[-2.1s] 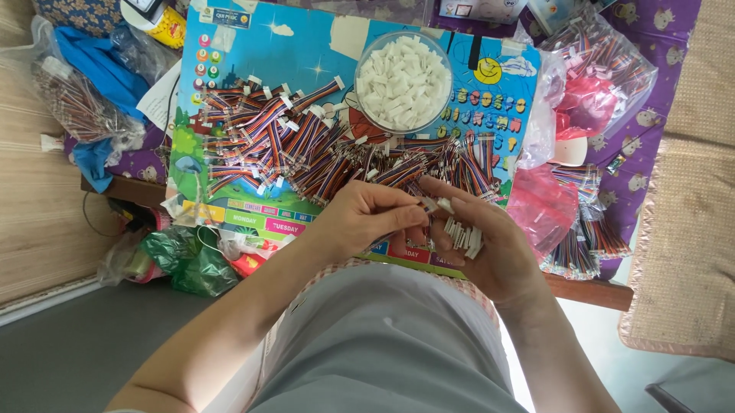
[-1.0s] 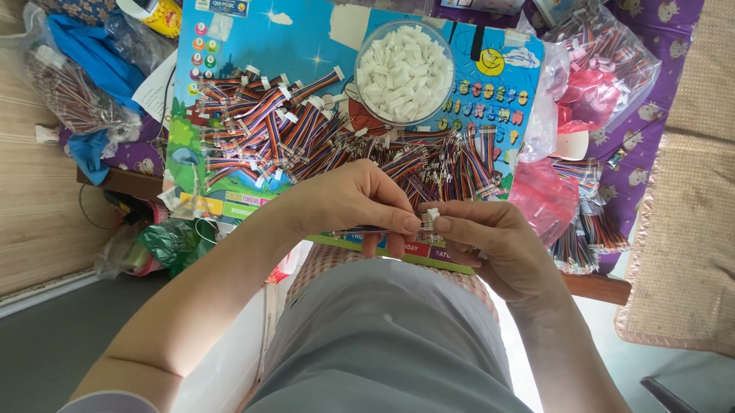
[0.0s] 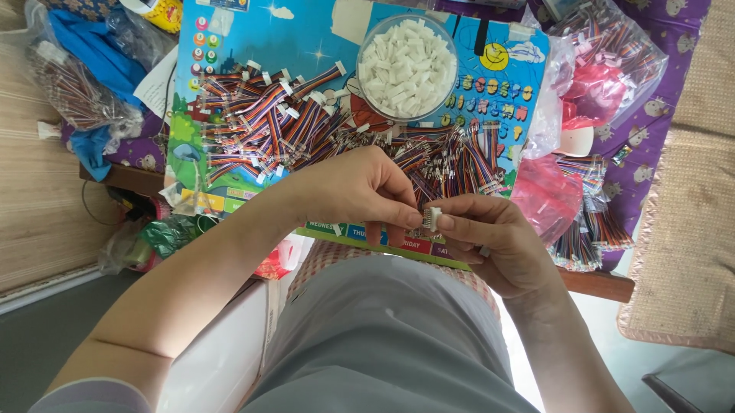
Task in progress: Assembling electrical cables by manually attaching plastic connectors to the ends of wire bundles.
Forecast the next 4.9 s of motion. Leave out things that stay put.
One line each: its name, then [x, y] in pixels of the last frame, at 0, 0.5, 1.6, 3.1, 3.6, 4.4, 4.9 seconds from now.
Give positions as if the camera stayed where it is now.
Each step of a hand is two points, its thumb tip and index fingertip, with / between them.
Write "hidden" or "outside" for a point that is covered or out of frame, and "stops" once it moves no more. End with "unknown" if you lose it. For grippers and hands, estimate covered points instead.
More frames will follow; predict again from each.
multicolored ribbon cable: [388, 223] [392, 219] [393, 215] [393, 208] [394, 203] [409, 202] [406, 208]
handful of white connectors: [483, 250] [481, 245] [471, 218] [461, 216] [462, 215] [469, 245] [468, 246]
white plastic connector: [434, 218] [435, 214] [433, 211] [426, 204] stops
left hand: [418, 226]/[426, 230] [416, 219]/[426, 227] [415, 212]/[418, 228] [412, 206]/[404, 231] [414, 201]/[402, 220] [412, 200]/[407, 202] [426, 200]/[424, 196]
right hand: [442, 226]/[432, 207] [443, 222]/[436, 207] [433, 219]/[433, 207] [425, 214]/[424, 203] [422, 209]/[422, 197] [435, 204]/[428, 195] [431, 211]/[425, 205]

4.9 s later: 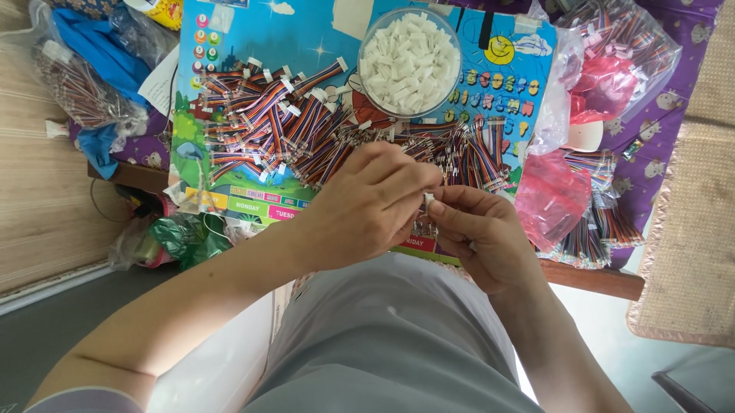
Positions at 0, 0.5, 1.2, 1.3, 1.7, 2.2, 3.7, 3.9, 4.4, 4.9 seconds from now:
multicolored ribbon cable: [404, 206] [404, 206] [402, 211] [407, 205] [404, 211] [404, 214] [278, 62] stops
multicolored ribbon cable: hidden hidden hidden hidden hidden hidden [460, 158] [444, 152] [431, 221] [418, 236]
white plastic connector: [430, 201] [427, 202] [423, 207] [432, 201] [424, 206] hidden [287, 41] stops
left hand: [425, 199]/[424, 194] [424, 201]/[431, 193] [419, 205]/[418, 204] [423, 207]/[415, 201] [424, 207]/[430, 197] [423, 207]/[433, 197] [460, 182]/[468, 180] [460, 181]/[470, 183] [447, 201]/[458, 208] [457, 222]/[462, 232]
right hand: [432, 209]/[426, 203] [429, 210]/[427, 202] [425, 215]/[427, 208] [435, 208]/[427, 196] [428, 210]/[427, 204] [427, 210]/[427, 205] [482, 185]/[480, 189] [453, 194]/[449, 201] [466, 174]/[454, 196] [457, 178]/[440, 187]

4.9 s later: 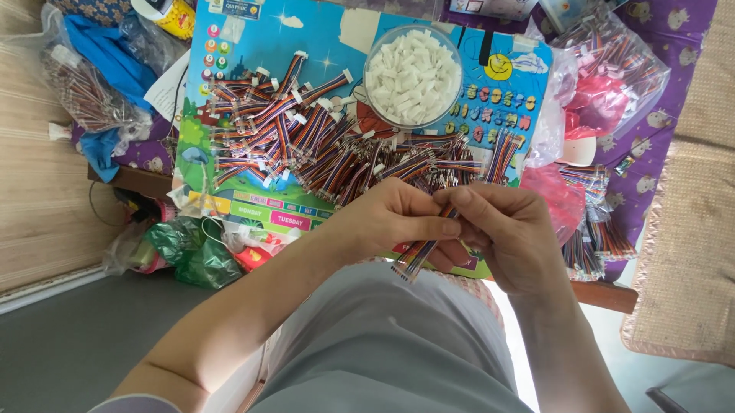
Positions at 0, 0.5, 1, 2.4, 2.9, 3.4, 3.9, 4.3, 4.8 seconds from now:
multicolored ribbon cable: [423, 245] [409, 209] [400, 225] [400, 245] [389, 248] [386, 247] [390, 237] [389, 233] [394, 230]
handful of white connectors: hidden [478, 241] [472, 247] [473, 263] [482, 271] [483, 270] [469, 240] [464, 241] [472, 233]
white plastic connector: hidden hidden [433, 222] [430, 236] [433, 239] [430, 239] [426, 230] [421, 229] [430, 224]
left hand: [460, 233]/[465, 242] [428, 207]/[437, 214] [422, 234]/[431, 237] [422, 253]/[428, 258] [412, 249]/[417, 256] [412, 248]/[420, 255] [414, 244]/[421, 246] [409, 238]/[414, 245] [410, 221]/[417, 243]
right hand: [460, 191]/[443, 199] [456, 209]/[446, 193] [443, 222]/[432, 184] [439, 239]/[429, 231] [439, 249]/[432, 232] [437, 252]/[431, 230] [423, 239]/[425, 220] [419, 238]/[422, 225] [431, 232]/[430, 219]

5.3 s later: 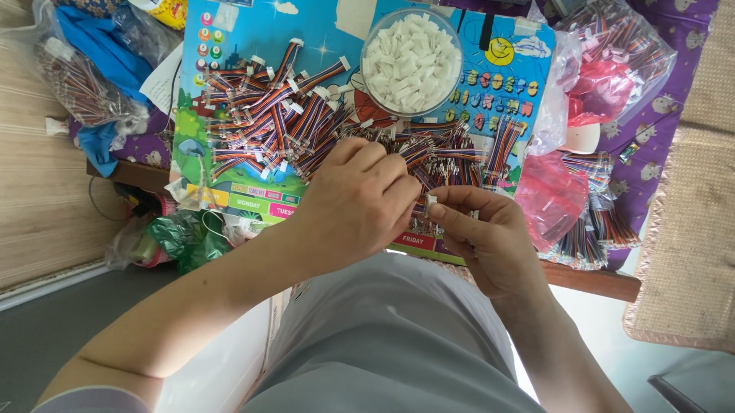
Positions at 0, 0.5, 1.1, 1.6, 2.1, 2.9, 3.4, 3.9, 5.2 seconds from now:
multicolored ribbon cable: [404, 209] [404, 210] [402, 206] [398, 204] [398, 203] [405, 193] [329, 116] [331, 105] [331, 105]
multicolored ribbon cable: hidden hidden hidden hidden hidden hidden [501, 149] [501, 149] [420, 169]
white plastic connector: [432, 203] [431, 206] [425, 203] [431, 207] [429, 205] [432, 195] [382, 138] [332, 81] [332, 81]
left hand: [413, 189]/[402, 195] [400, 189]/[397, 207] [402, 196]/[397, 206] [414, 206]/[413, 214] [421, 197]/[413, 217] [416, 192]/[412, 205] [330, 123]/[334, 121] [403, 135]/[409, 128] [434, 147]/[450, 152]
right hand: [432, 210]/[430, 200] [430, 214]/[429, 203] [424, 209]/[423, 202] [430, 213]/[430, 202] [425, 213]/[427, 204] [430, 202]/[433, 192] [486, 189]/[482, 193] [508, 167]/[507, 168] [420, 210]/[411, 215]

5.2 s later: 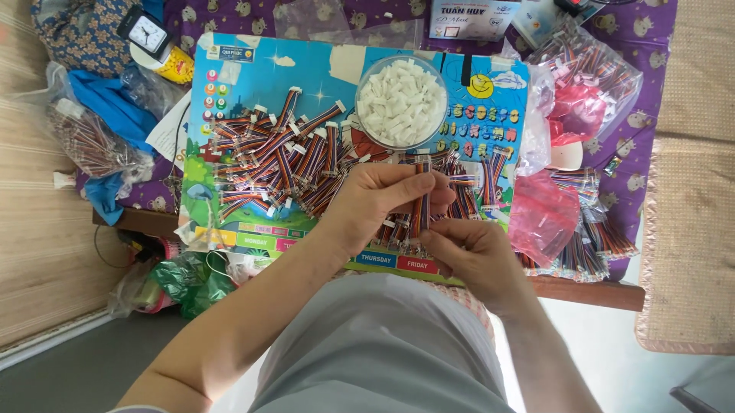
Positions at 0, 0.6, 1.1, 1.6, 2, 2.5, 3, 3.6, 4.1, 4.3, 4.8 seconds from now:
multicolored ribbon cable: [420, 201] [424, 252] [404, 238] [401, 248] [402, 241] [388, 256] [388, 257] [386, 255] [388, 253] [390, 250] [392, 243]
handful of white connectors: hidden hidden [455, 244] [457, 258] [457, 263] [465, 271] [467, 273] [464, 272] [463, 272] [464, 248] [463, 251]
white plastic connector: hidden hidden [438, 225] [434, 234] [433, 234] [430, 249] [429, 247] [428, 246] [423, 246] [424, 243] [426, 237]
left hand: [432, 182]/[447, 185] [447, 230]/[454, 237] [422, 237]/[426, 248] [424, 257]/[429, 263] [421, 247]/[427, 255] [413, 257]/[415, 264] [410, 256]/[414, 264] [408, 254]/[417, 260] [407, 259]/[419, 259] [407, 256]/[419, 256] [413, 250]/[420, 258]
right hand: [424, 238]/[416, 243] [447, 196]/[429, 198] [444, 226]/[435, 212] [439, 228]/[434, 217] [442, 238]/[435, 218] [439, 256]/[431, 238] [437, 255]/[431, 238] [436, 255]/[429, 238] [433, 253]/[426, 240] [426, 249]/[424, 234] [425, 244]/[427, 235]

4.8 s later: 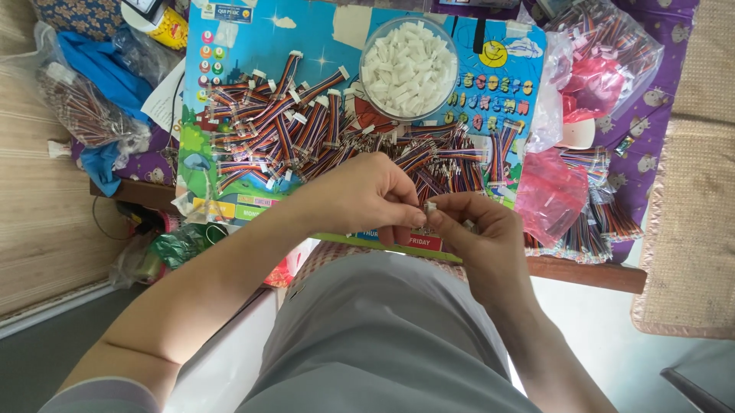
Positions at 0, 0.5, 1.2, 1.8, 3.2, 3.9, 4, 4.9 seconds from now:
multicolored ribbon cable: [395, 215] [395, 214] [338, 157] hidden hidden hidden hidden hidden
multicolored ribbon cable: [497, 157] [497, 157] [497, 157] [496, 153] [407, 184] [399, 204] [401, 211] [383, 224]
handful of white connectors: [469, 224] [466, 224] hidden hidden [461, 201] [457, 244] [463, 230] hidden
white plastic connector: [431, 209] [428, 209] [368, 154] hidden hidden hidden hidden hidden
left hand: [417, 221]/[424, 229] [410, 213]/[411, 234] [358, 164]/[359, 174] [409, 168]/[413, 166] [429, 183]/[433, 191] [421, 211]/[424, 220] [422, 222]/[424, 230] [415, 231]/[419, 237]
right hand: [429, 216]/[431, 207] [426, 215]/[428, 207] [460, 183]/[458, 186] [497, 172]/[497, 175] [463, 180]/[442, 154] [436, 227]/[427, 213] [434, 228]/[427, 192] [439, 227]/[429, 212]

